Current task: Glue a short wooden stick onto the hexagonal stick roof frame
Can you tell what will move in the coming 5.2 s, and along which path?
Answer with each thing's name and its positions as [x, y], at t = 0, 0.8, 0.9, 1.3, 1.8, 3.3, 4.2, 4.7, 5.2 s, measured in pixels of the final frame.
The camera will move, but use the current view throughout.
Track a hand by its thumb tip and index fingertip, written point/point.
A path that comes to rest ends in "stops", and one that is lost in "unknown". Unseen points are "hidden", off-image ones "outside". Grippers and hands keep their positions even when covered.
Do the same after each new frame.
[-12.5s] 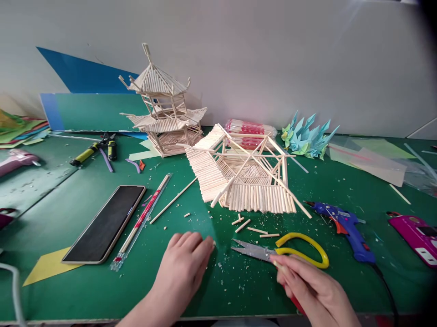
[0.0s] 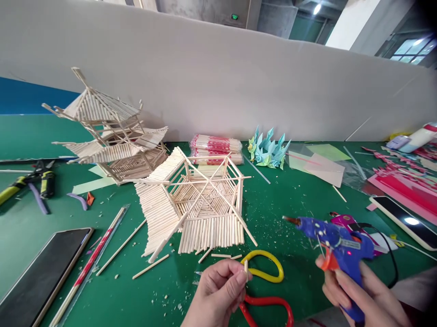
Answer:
short wooden stick: [246, 267] [253, 257] [255, 259] [257, 257] [255, 242] [245, 239] [245, 237] hidden hidden
left hand: [245, 272]/[246, 286] [253, 263]/[253, 279] [254, 265]/[252, 286] [252, 262]/[252, 282] [244, 257]/[245, 269] [241, 244]/[242, 253] [242, 244]/[245, 258] [238, 243]/[242, 268] [243, 240]/[248, 257]

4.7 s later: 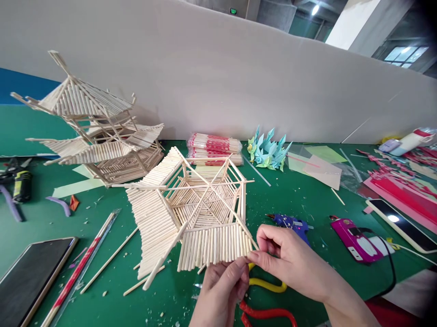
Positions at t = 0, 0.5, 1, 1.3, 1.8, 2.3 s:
left hand: [246, 258]/[250, 286] [251, 256]/[257, 274] [263, 257]/[263, 258] [264, 254]/[259, 270] [260, 256]/[260, 270] [261, 258]/[261, 273]
right hand: [248, 254]/[269, 259] [259, 249]/[271, 258] [254, 244]/[259, 242] [253, 244]/[258, 243] stops

